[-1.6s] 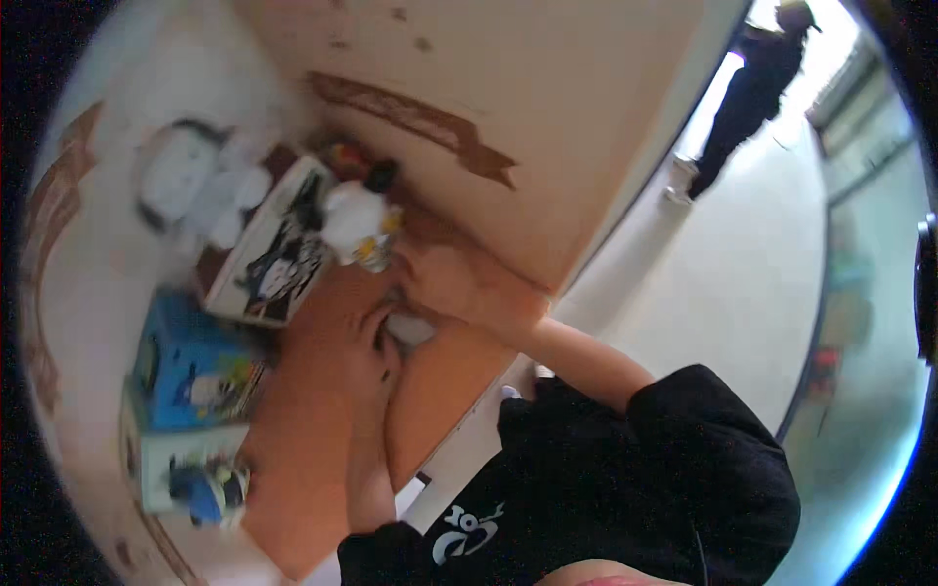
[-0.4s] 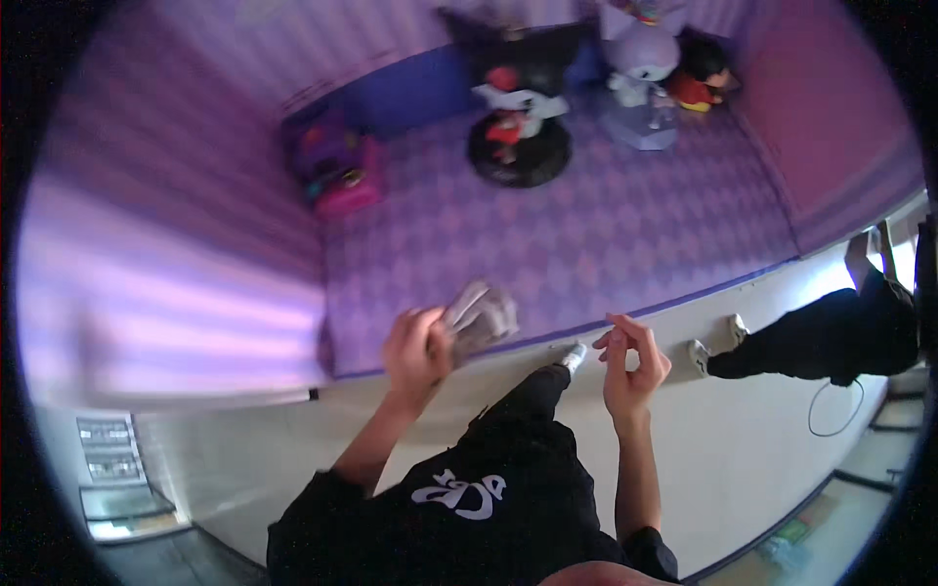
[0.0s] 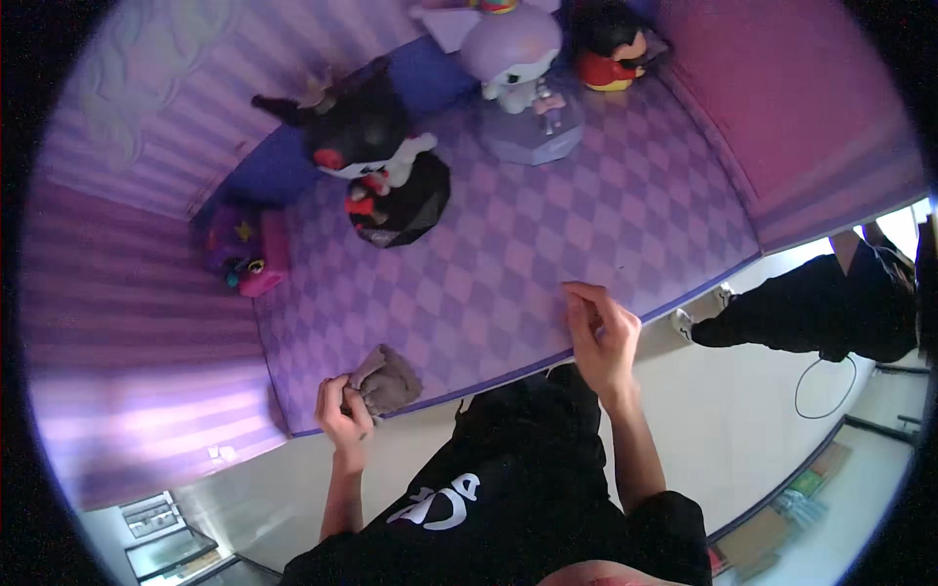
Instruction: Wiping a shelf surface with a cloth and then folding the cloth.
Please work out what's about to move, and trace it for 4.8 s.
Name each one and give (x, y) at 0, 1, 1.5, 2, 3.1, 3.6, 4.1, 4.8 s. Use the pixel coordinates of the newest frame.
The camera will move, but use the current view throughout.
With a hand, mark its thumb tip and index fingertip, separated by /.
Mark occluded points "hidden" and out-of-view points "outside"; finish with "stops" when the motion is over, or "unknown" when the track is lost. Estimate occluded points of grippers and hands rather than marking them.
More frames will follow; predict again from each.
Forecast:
gray cleaning cloth: (385, 381) (607, 163) (607, 256) (605, 259) (627, 267) (603, 243) (601, 241) (611, 237)
left hand: (355, 389)/(357, 377) (534, 191)/(544, 161) (593, 308)/(602, 288) (529, 220)/(525, 202) (582, 351)/(573, 324) (508, 251)/(493, 235) (506, 246)/(491, 233) (515, 330)/(505, 328)
right hand: (575, 313)/(569, 291) (682, 167)/(686, 148) (691, 268)/(687, 259) (677, 233)/(674, 219) (719, 291)/(720, 285) (652, 184)/(645, 173) (649, 176)/(643, 162) (700, 218)/(696, 208)

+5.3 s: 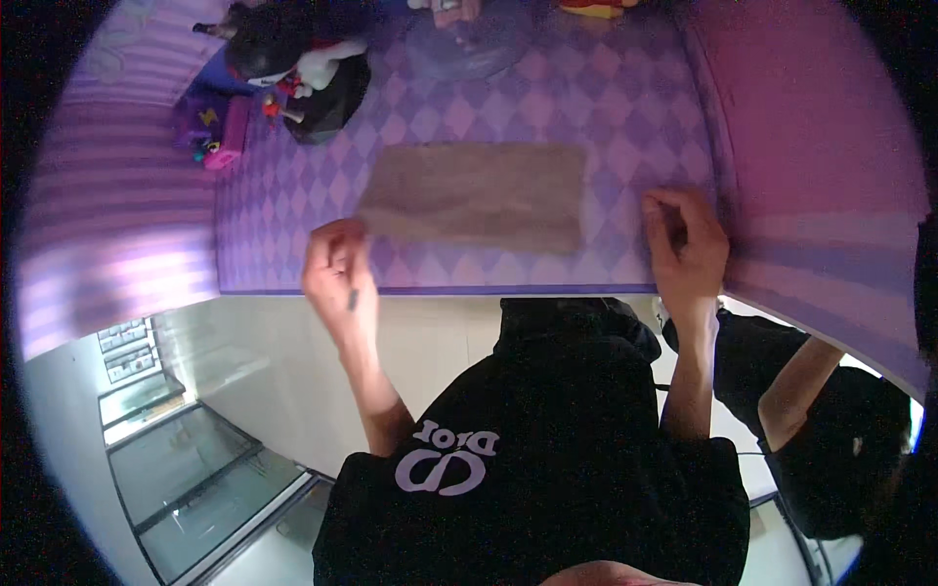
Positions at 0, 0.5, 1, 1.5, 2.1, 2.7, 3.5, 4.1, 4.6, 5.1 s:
gray cleaning cloth: (475, 195) (490, 195) (490, 198) (497, 204) (501, 204) (496, 208) (472, 199) (508, 181) stops
left hand: (367, 243)/(361, 226) (540, 290)/(544, 283) (503, 257)/(511, 246) (505, 269)/(514, 260) (486, 243)/(487, 217) (468, 226)/(459, 196) (498, 223)/(487, 163) (543, 206)/(524, 141) (542, 209)/(522, 144) (545, 214)/(524, 143)

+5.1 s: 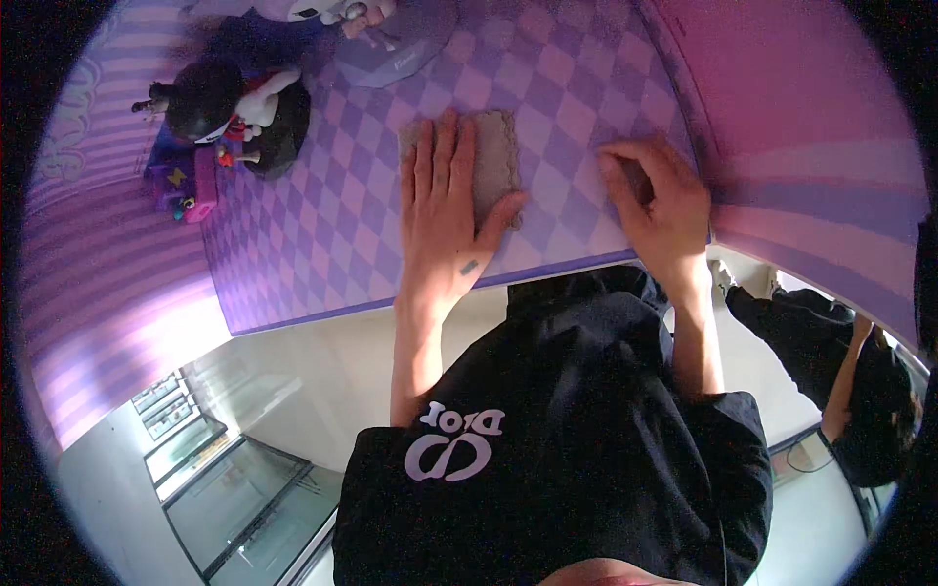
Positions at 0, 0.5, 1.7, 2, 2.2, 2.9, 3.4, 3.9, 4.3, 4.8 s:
left hand: (511, 195)/(471, 128) (509, 213)/(476, 130) (518, 225)/(478, 131) stops
right hand: (614, 170)/(611, 157) (615, 167)/(611, 155) (622, 171)/(615, 156) (617, 171)/(610, 156) (587, 161)/(578, 149) (518, 107)/(516, 98) (519, 96)/(516, 82) (518, 102)/(520, 91) (512, 122)/(513, 112) (521, 132)/(524, 124)

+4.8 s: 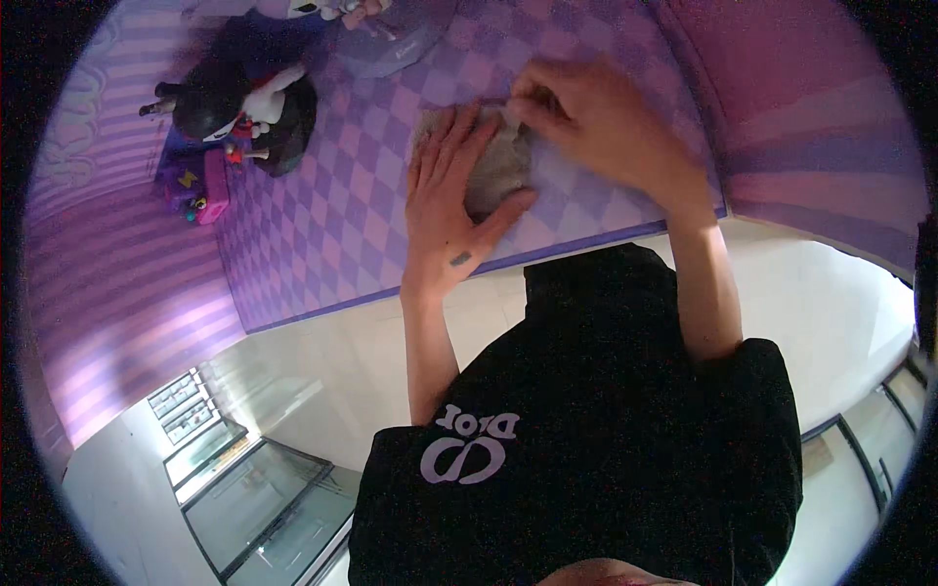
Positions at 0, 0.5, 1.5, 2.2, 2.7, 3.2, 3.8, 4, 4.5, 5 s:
left hand: (526, 200)/(497, 124) (519, 191)/(498, 129) (516, 191)/(498, 137) (517, 190)/(501, 137) (517, 190)/(501, 137) (514, 188)/(501, 136) (516, 189)/(501, 136) (515, 189)/(501, 137) (515, 190)/(503, 138) (490, 201)/(475, 144)
right hand: (526, 112)/(529, 105) (527, 110)/(535, 104) (532, 113)/(541, 108) (554, 131)/(542, 113) (548, 134)/(542, 119) (544, 133)/(547, 124) (557, 130)/(548, 115) (548, 128)/(556, 122) (549, 129)/(555, 124) (558, 130)/(559, 123)

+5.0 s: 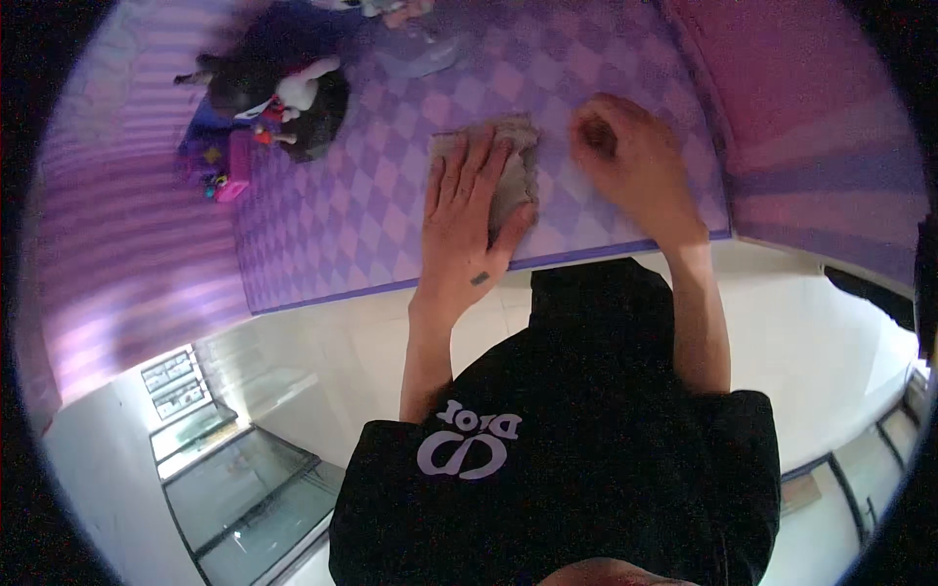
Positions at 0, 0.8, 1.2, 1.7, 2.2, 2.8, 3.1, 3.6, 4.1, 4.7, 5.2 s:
gray cleaning cloth: (490, 173) (494, 172) (461, 200) (259, 257) (415, 362) (449, 445) (433, 432) (393, 453) (341, 421) (195, 283) (201, 312)
left hand: (511, 206)/(502, 150) (524, 194)/(503, 143) (487, 217)/(470, 166) (265, 253)/(254, 236) (391, 373)/(404, 367) (432, 446)/(443, 438) (414, 436)/(425, 423) (383, 456)/(392, 443) (344, 436)/(350, 427) (320, 408)/(325, 400) (279, 376)/(284, 370)
right hand: (581, 145)/(582, 138) (599, 142)/(594, 129) (626, 118)/(622, 103) (594, 250)/(595, 237) (629, 397)/(633, 402) (621, 436)/(619, 434) (591, 425)/(592, 423) (438, 433)/(443, 431) (338, 418)/(339, 412) (187, 286)/(187, 272) (197, 311)/(191, 303)

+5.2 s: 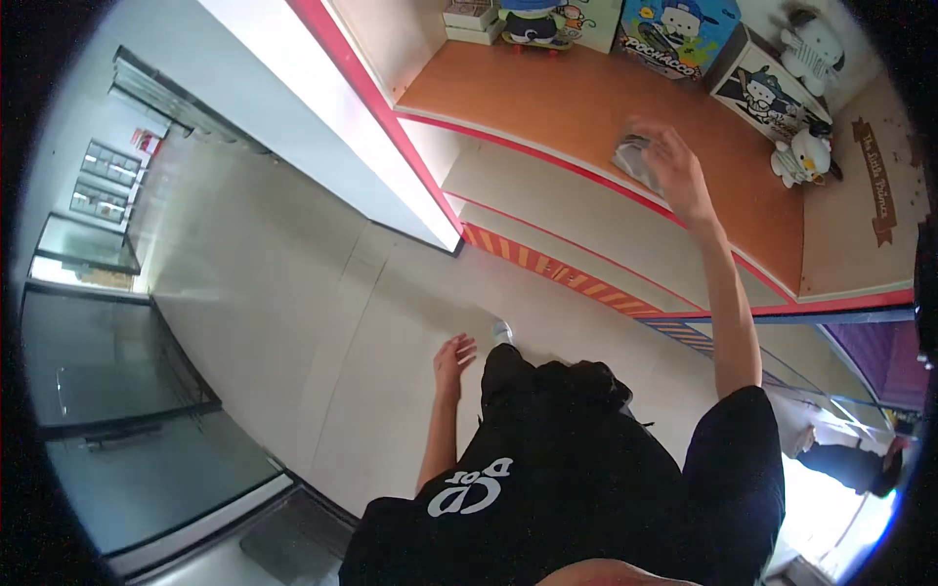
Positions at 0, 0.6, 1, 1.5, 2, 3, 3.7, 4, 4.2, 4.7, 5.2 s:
gray cleaning cloth: (639, 161) (635, 144) (619, 126) (615, 117) (621, 129) (514, 101) (509, 103) (509, 104) (507, 103) (503, 101) (507, 108)
left hand: (455, 342)/(465, 337) (447, 232)/(457, 227) (536, 143)/(548, 134) (555, 116)/(562, 115) (558, 133)/(568, 129) (481, 101)/(485, 89) (473, 99)/(470, 88) (469, 100)/(473, 88) (468, 100)/(472, 85) (462, 103)/(472, 83) (463, 114)/(486, 94)
right hand: (643, 152)/(636, 127) (603, 129)/(621, 103) (585, 117)/(596, 89) (628, 95)/(627, 83) (652, 146)/(665, 146) (496, 143)/(498, 130) (505, 140)/(505, 131) (504, 141)/(505, 130) (508, 142)/(514, 124) (498, 142)/(517, 103) (506, 157)/(543, 111)

